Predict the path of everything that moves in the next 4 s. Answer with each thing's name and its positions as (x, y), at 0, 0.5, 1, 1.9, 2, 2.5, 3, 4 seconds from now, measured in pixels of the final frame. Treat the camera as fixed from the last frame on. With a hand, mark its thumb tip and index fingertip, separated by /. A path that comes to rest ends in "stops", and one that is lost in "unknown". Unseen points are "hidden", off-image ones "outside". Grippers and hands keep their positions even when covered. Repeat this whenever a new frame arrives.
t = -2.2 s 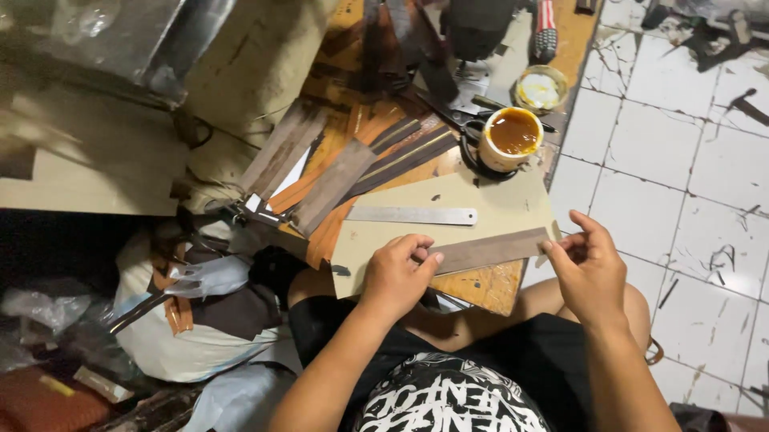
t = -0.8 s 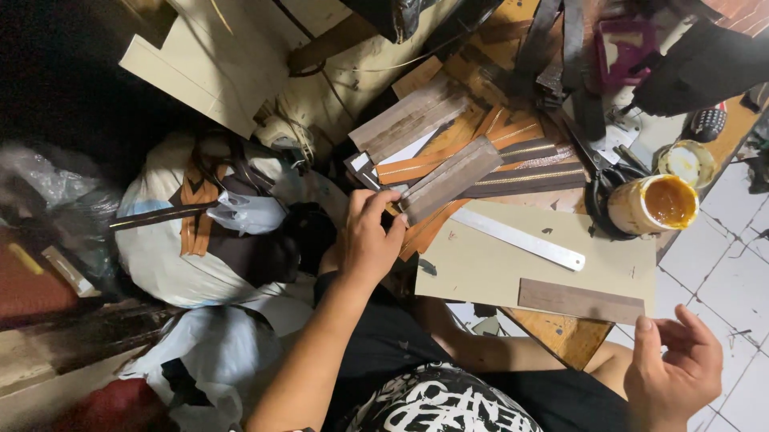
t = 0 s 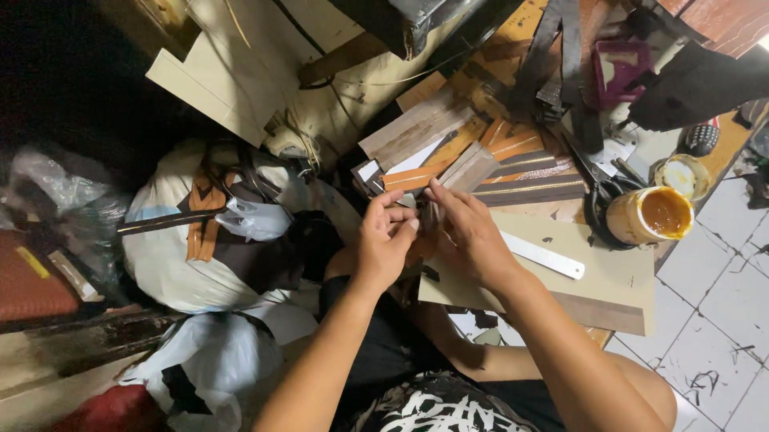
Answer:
gray-brown leather strip: (460, 179) (456, 181) (451, 179) (590, 201) (599, 224) (459, 305) (417, 219) (307, 245)
left hand: (413, 224)/(401, 196) (417, 218)/(402, 192) (428, 220)/(401, 191) (398, 236)/(392, 212) (396, 238)/(390, 213) (439, 296)/(459, 271) (410, 249)/(409, 217) (289, 238)/(331, 206)
right hand: (440, 231)/(435, 177) (448, 233)/(447, 177) (448, 227)/(448, 178) (643, 220)/(694, 195) (653, 248)/(709, 220) (490, 350)/(489, 313) (506, 348)/(514, 308) (510, 317)/(518, 283)

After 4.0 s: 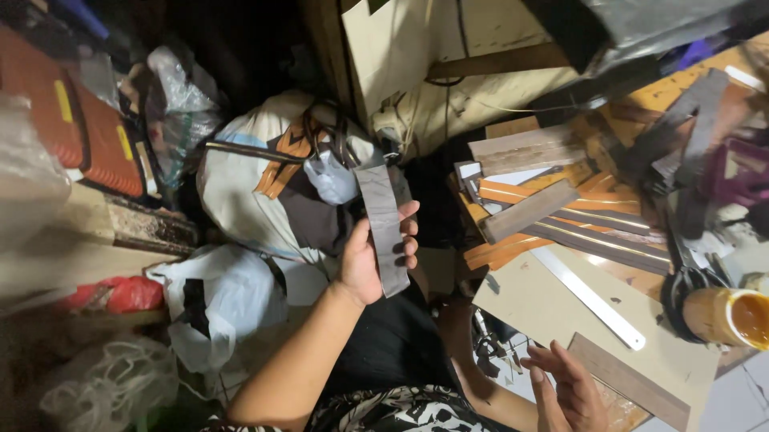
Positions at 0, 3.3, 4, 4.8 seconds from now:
brown leather strip: (630, 382) (630, 382) (593, 385) (596, 388)
left hand: (368, 216)/(413, 205) (672, 164)/(710, 149) (550, 370)/(561, 350) (575, 377)/(602, 393)
right hand: (533, 375)/(553, 346) outside (639, 420)/(680, 419) (643, 424)/(682, 422)

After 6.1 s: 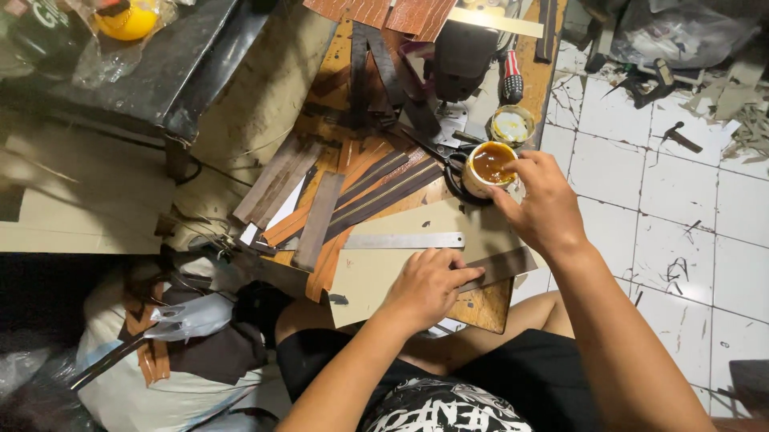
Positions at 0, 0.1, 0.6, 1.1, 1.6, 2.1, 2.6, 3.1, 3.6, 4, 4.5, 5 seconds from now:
right hand: (492, 192)/(506, 169) (490, 194)/(505, 178) (568, 248)/(602, 217) (518, 308)/(537, 263) (518, 305)/(536, 262) (499, 329)/(502, 279) (485, 333)/(485, 283) (460, 352)/(450, 300) (448, 338)/(448, 317) (453, 345)/(444, 316) (456, 340)/(449, 300) (442, 334)/(441, 302)

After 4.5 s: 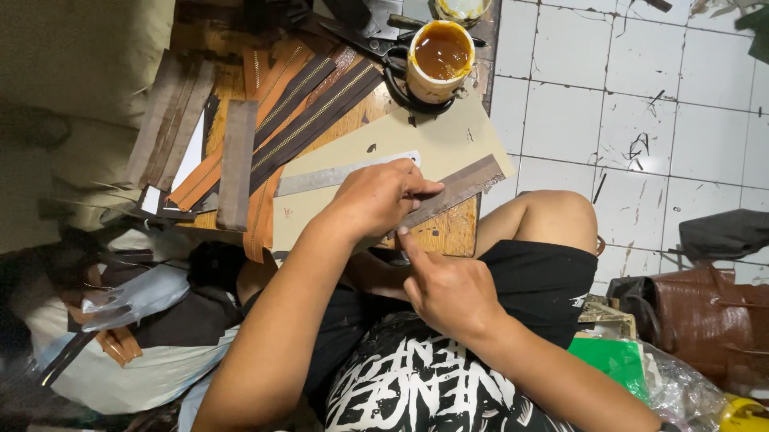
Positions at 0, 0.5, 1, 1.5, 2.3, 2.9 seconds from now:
brown leather strip: (445, 194) (445, 194) (430, 199) (369, 193) (259, 222) (229, 171)
left hand: (413, 206)/(434, 193) (416, 207)/(432, 189) (397, 207)/(400, 200) (350, 218)/(361, 190) (211, 234)/(219, 223) (243, 232)/(249, 231)
right hand: (415, 276)/(403, 234) (399, 271)/(394, 237) (459, 259)/(460, 222) (478, 252)/(482, 218) (332, 221)/(313, 138) (258, 104)/(248, 45)

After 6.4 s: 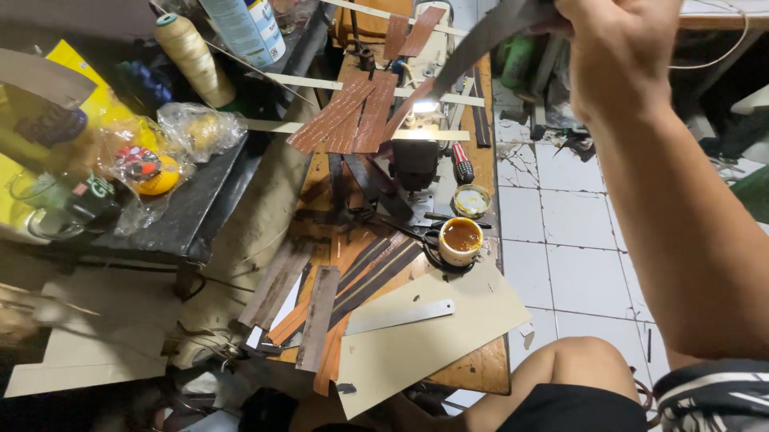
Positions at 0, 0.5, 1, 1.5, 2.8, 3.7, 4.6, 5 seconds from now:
gray-brown leather strip: (487, 36) (492, 340) (462, 349) (506, 347) (470, 329) (477, 330) stops
left hand: (377, 429)/(379, 420) (474, 406)/(453, 341) (457, 367)/(456, 353) (501, 385)/(501, 363) (441, 345)/(435, 340) (440, 352)/(462, 335) stops
right hand: (578, 11)/(580, 3) (513, 306)/(498, 259) (530, 327)/(532, 280) (522, 309)/(523, 261) (513, 307)/(524, 277) (454, 265)/(459, 233) (474, 271)/(484, 255) (533, 313)/(535, 281)

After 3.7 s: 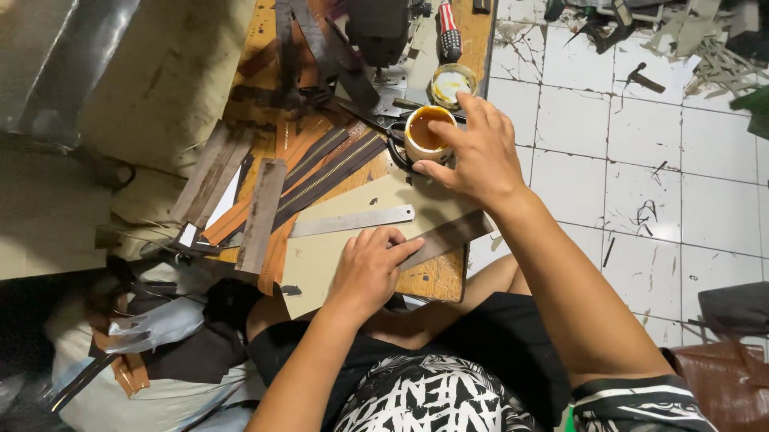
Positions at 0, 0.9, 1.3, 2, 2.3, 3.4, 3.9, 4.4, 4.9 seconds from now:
right hand: (421, 167)/(433, 128) (438, 176)/(454, 157) (500, 230)/(510, 195) (484, 247)/(490, 221) (484, 252)/(490, 223) (433, 284)/(443, 248) (447, 274)/(467, 241) (431, 243)/(452, 211) (414, 166)/(435, 124)

